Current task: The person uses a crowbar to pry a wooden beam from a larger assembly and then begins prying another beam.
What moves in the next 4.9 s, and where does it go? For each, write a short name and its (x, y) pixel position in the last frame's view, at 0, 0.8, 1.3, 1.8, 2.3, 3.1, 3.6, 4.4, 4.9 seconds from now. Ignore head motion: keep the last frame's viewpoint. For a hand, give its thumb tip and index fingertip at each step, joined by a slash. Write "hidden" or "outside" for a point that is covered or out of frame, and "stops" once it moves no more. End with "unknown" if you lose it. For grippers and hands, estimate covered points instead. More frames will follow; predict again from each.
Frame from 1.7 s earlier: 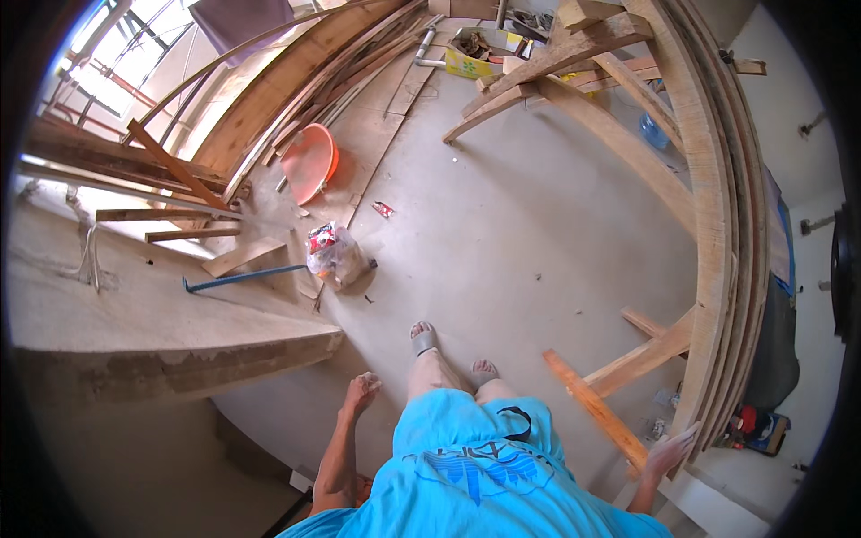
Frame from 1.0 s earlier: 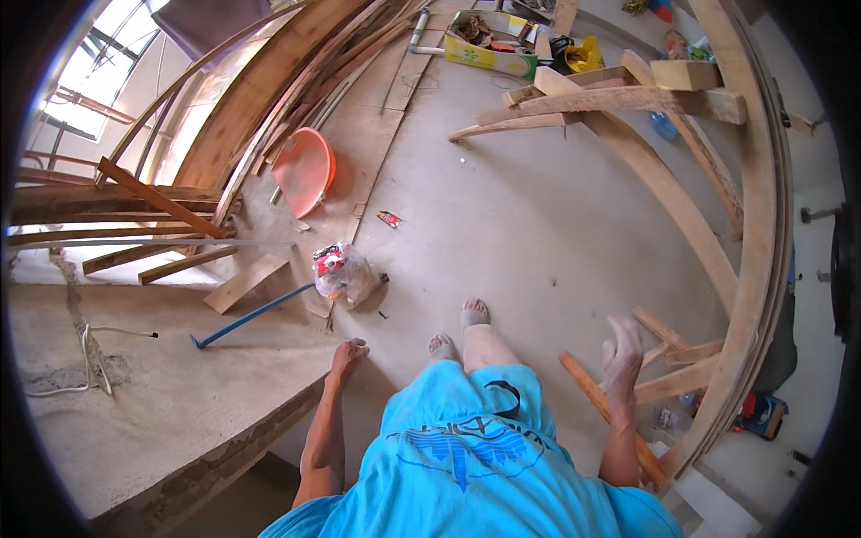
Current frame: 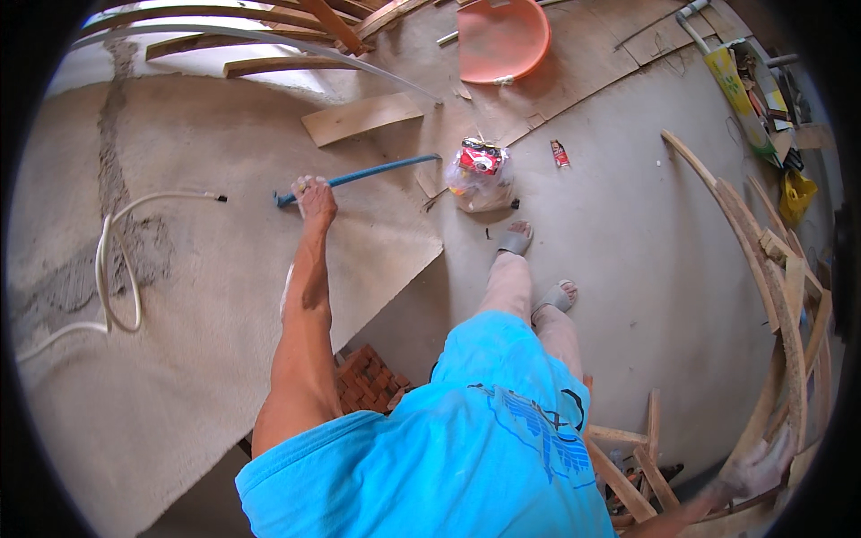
blue crowbar: (358, 175) (391, 188) (443, 163) (543, 247) (564, 310) (621, 340) (647, 318) (639, 322) (641, 314)
left hand: (324, 193)/(319, 182) (362, 232)/(355, 244) (394, 214)/(377, 225) (488, 257)/(477, 242) (580, 316)/(583, 294) (662, 356)/(663, 329) (760, 304)/(777, 278) (775, 295)/(782, 281) (775, 293)/(780, 280)
right hand: (767, 429)/(783, 413) (596, 389)/(597, 379) (606, 347)/(608, 326) (597, 329)/(620, 303) (571, 353)/(573, 345) (582, 401)/(577, 406) (608, 378)/(599, 384) (620, 368)/(616, 369) (623, 361)/(620, 363)

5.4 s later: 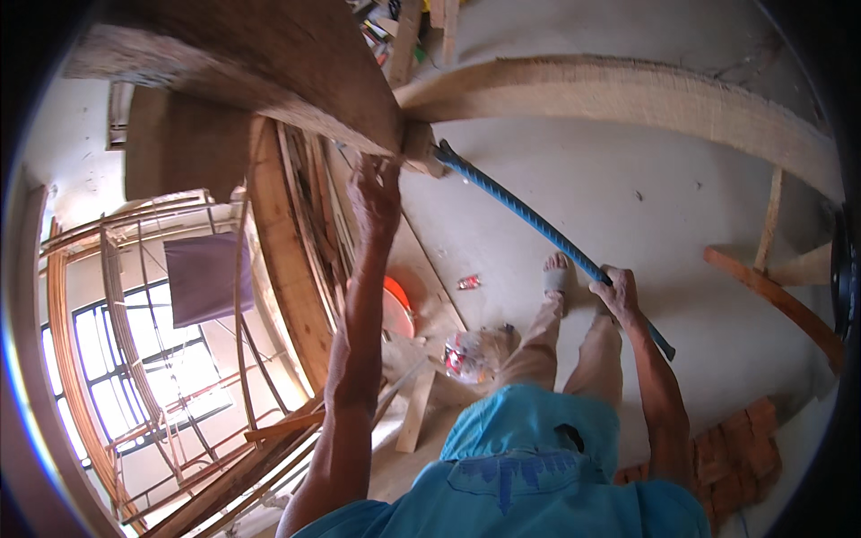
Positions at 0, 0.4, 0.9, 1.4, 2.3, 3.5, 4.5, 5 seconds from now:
blue crowbar: (558, 239) (548, 234) (543, 238) (535, 240) (520, 250) (497, 239) (478, 240) (475, 227)
left hand: (400, 156)/(385, 155) (399, 157)/(385, 153) (398, 156)/(384, 145) (400, 155)/(385, 151) (454, 202)/(465, 193) (456, 184)/(471, 188) (453, 184)/(465, 188) (335, 161)/(350, 78)
right hand: (594, 283)/(602, 284) (585, 279)/(592, 280) (579, 282)/(585, 284) (571, 289)/(579, 291) (550, 312)/(558, 313) (518, 291)/(526, 300) (483, 290)/(490, 290) (476, 284)/(483, 284)

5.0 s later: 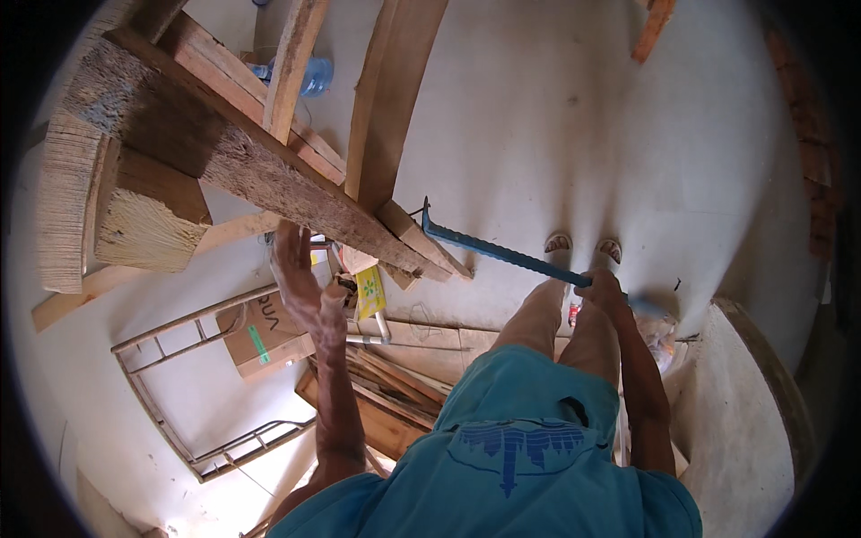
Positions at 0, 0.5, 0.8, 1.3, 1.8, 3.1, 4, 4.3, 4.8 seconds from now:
blue crowbar: (525, 261) (540, 265) (532, 267) (520, 271) (519, 271) (509, 306) (497, 330) (503, 321) (513, 317)
left hand: (342, 279)/(299, 227) (369, 201)/(340, 175) (349, 200)/(337, 173) (331, 203)/(334, 181) (341, 224)/(330, 179) (335, 207)/(318, 179) (323, 220)/(323, 181) (349, 206)/(330, 172) (353, 204)/(321, 165)
right hand: (577, 291)/(581, 286) (582, 294)/(587, 288) (576, 288)/(583, 287) (565, 289)/(574, 289) (565, 291)/(571, 288) (555, 325)/(561, 321) (535, 361)/(545, 368) (538, 354)/(549, 361) (553, 360)/(562, 366)

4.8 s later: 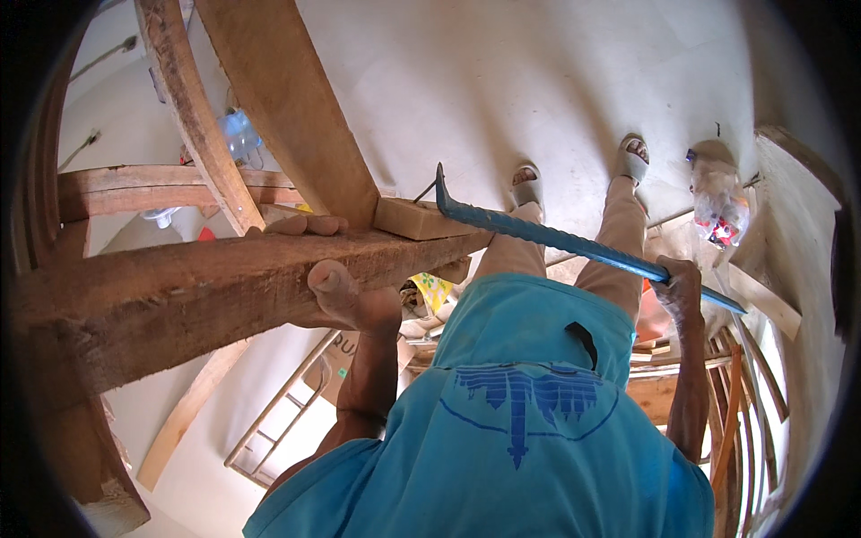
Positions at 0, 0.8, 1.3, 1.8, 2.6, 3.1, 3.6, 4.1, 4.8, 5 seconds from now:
blue crowbar: (585, 247) (584, 244) (576, 274) (560, 295) (619, 249) (616, 219) (616, 150) (571, 122) (546, 153) (550, 179)
left hand: (319, 264)/(270, 228) (331, 209)/(252, 209) (332, 204)/(257, 207) (332, 193)/(263, 197) (349, 202)/(264, 198) (342, 211)/(264, 201) (335, 238)/(259, 219) (331, 250)/(271, 222) (320, 273)/(303, 224) (322, 274)/(306, 221)
right hand: (647, 275)/(659, 277) (633, 288)/(639, 292) (614, 322)/(621, 324) (593, 357)/(599, 361) (668, 297)/(670, 296) (676, 264)/(674, 253) (700, 157)/(691, 143) (646, 94)/(634, 83) (618, 131)/(608, 124) (614, 170)/(610, 168)

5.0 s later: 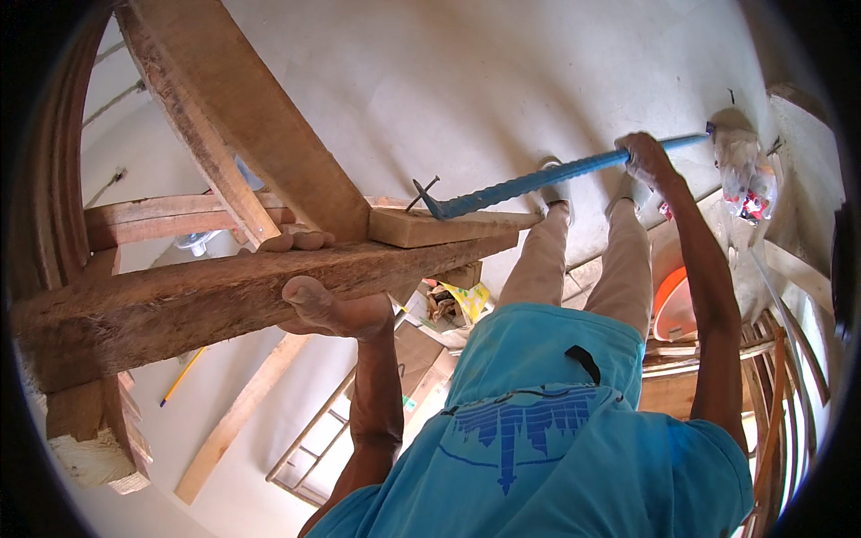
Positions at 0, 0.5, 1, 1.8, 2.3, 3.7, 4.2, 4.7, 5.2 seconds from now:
blue crowbar: (562, 172) (548, 216) (585, 218) (601, 250) (603, 229) (596, 168) (575, 125) (580, 148) (618, 183)
left hand: (286, 289)/(286, 241) (275, 291)/(288, 245) (276, 289)/(286, 244) (271, 287)/(286, 246) (283, 284)/(273, 250) (285, 271)/(292, 248) (281, 277)/(284, 239) (295, 283)/(243, 242) (308, 263)/(254, 236)
right hand: (628, 154)/(623, 152) (618, 218)/(615, 214) (657, 223)/(656, 217) (675, 236)/(676, 232) (685, 203)/(680, 199) (671, 116)/(668, 106) (632, 37)/(637, 33) (641, 74)/(641, 70) (691, 159)/(693, 144)

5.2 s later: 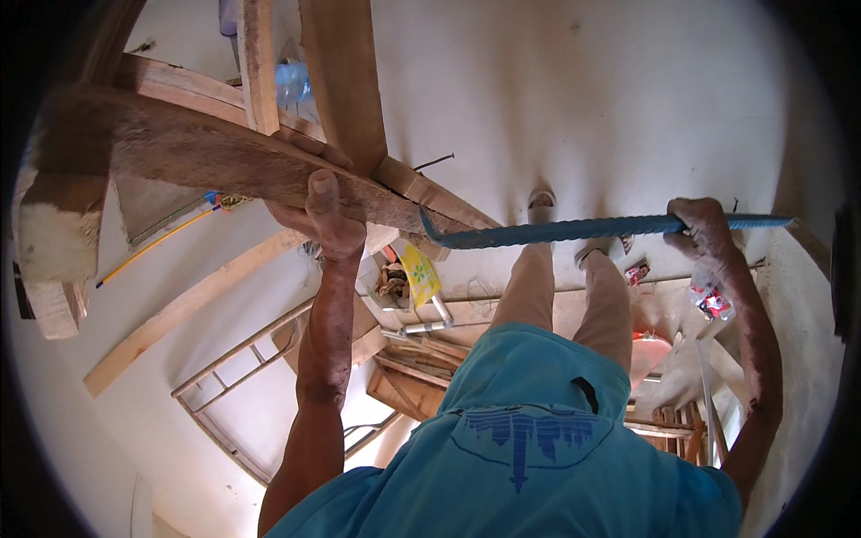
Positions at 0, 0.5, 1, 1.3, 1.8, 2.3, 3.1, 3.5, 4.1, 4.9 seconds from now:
blue crowbar: (603, 226) (615, 217) (629, 174) (647, 145) (615, 92) (565, 68) (528, 59) (545, 60) (555, 37) (555, 34)
left hand: (326, 169)/(282, 130) (346, 166)/(292, 140) (387, 249)/(358, 228) (469, 209)/(507, 167) (459, 165)/(489, 137) (446, 148)/(469, 131) (434, 149)/(454, 133) (383, 245)/(402, 229) (324, 204)/(294, 186) (317, 190)/(276, 178)
right hand: (674, 233)/(681, 222) (692, 262)/(698, 255) (707, 206)/(705, 201) (722, 149)/(720, 149) (694, 74)/(702, 72) (629, 38)/(639, 44) (576, 24)/(582, 22) (578, 10)/(583, 11) outside outside

